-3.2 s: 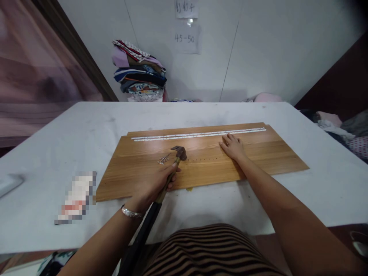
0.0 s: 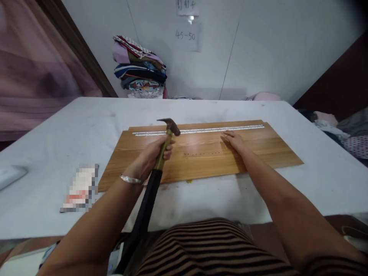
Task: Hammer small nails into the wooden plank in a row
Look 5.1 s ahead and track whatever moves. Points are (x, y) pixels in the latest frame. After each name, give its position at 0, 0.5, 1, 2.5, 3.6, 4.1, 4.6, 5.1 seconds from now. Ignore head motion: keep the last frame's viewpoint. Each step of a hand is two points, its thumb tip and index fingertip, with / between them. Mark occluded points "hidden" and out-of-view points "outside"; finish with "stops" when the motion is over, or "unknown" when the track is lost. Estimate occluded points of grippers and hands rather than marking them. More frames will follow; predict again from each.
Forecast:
claw hammer with black and yellow handle: (159, 164) (201, 152) (212, 175) (206, 182) (208, 181) (210, 179) stops
left hand: (169, 135)/(173, 142) (190, 125)/(195, 133) (186, 154)/(186, 154) (182, 161)/(181, 162) (180, 161)/(181, 163) (180, 160)/(181, 161) (181, 161)/(178, 165) (181, 161)/(179, 166)

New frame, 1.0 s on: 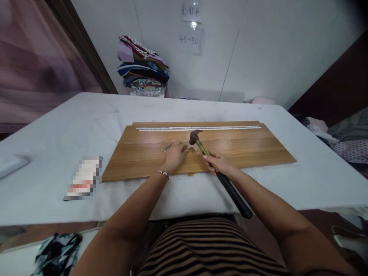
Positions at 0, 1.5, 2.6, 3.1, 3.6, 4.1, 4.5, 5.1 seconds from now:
claw hammer with black and yellow handle: (213, 166) (207, 173) (210, 172) stops
left hand: (188, 149)/(188, 149) (184, 155)/(183, 157) (183, 155)/(183, 157) (183, 155)/(183, 156) (183, 155)/(180, 159) stops
right hand: (202, 156)/(208, 160) (195, 163)/(201, 166) (198, 162)/(203, 166) (199, 160)/(203, 163) (202, 161)/(203, 164) (202, 161)/(199, 161) stops

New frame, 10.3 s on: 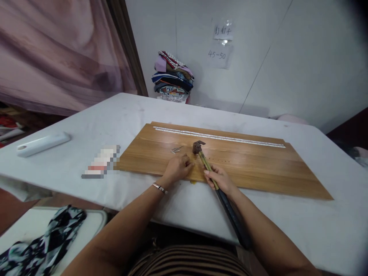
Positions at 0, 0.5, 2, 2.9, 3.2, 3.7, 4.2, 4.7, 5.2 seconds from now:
claw hammer with black and yellow handle: (216, 184) (215, 184) (219, 181) stops
small metal nail: hidden hidden hidden (181, 147) (189, 149) (189, 153) (198, 152) stops
left hand: (193, 164)/(188, 167) (192, 164)/(187, 167) (177, 147)/(179, 148) (180, 148)/(180, 148) (189, 152)/(189, 151) (188, 154)/(188, 154) (196, 152)/(196, 153) (197, 153)/(198, 153) (197, 154)/(199, 155)
right hand: (205, 172)/(205, 171) (205, 171)/(205, 172) (211, 167)/(209, 166) (214, 165)/(213, 164) stops

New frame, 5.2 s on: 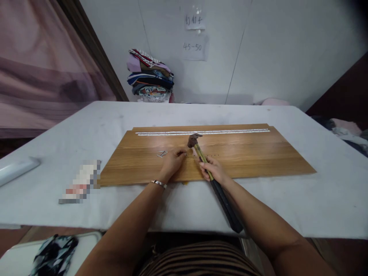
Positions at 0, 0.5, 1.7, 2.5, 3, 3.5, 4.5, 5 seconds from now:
claw hammer with black and yellow handle: (210, 176) (210, 176) (210, 179) (210, 180) (211, 181) (210, 180) (207, 184) (206, 184)
left hand: (185, 154)/(188, 154) (186, 154)/(188, 155) (187, 154)/(189, 155) (187, 154)/(189, 155) (186, 155)/(189, 155) (187, 156)/(189, 155) (172, 151)/(173, 147) (168, 154)/(171, 156)
right hand: (201, 164)/(202, 163) (200, 165)/(200, 164) (200, 168)/(198, 167) (199, 169)/(198, 168) (199, 169)/(197, 168) (199, 169)/(198, 167) (196, 171)/(194, 170) (194, 172)/(193, 172)

